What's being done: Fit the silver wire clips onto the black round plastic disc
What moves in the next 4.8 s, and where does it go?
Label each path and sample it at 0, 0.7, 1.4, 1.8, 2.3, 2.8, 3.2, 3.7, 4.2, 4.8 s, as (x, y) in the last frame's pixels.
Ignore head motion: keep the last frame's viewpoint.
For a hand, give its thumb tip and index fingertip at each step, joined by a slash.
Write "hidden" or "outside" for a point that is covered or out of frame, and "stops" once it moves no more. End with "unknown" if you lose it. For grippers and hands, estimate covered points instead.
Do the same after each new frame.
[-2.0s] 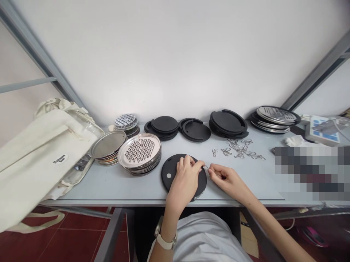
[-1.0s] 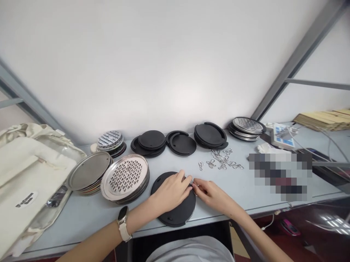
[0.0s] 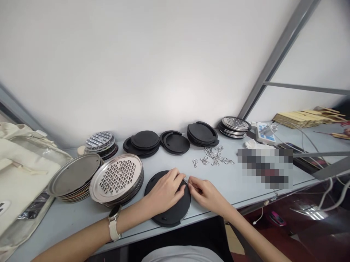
left hand: (183, 186)/(187, 181) (184, 187)/(191, 171) (185, 187)/(191, 173) (185, 187)/(192, 173) (185, 186)/(191, 174) (184, 186)/(191, 176) stops

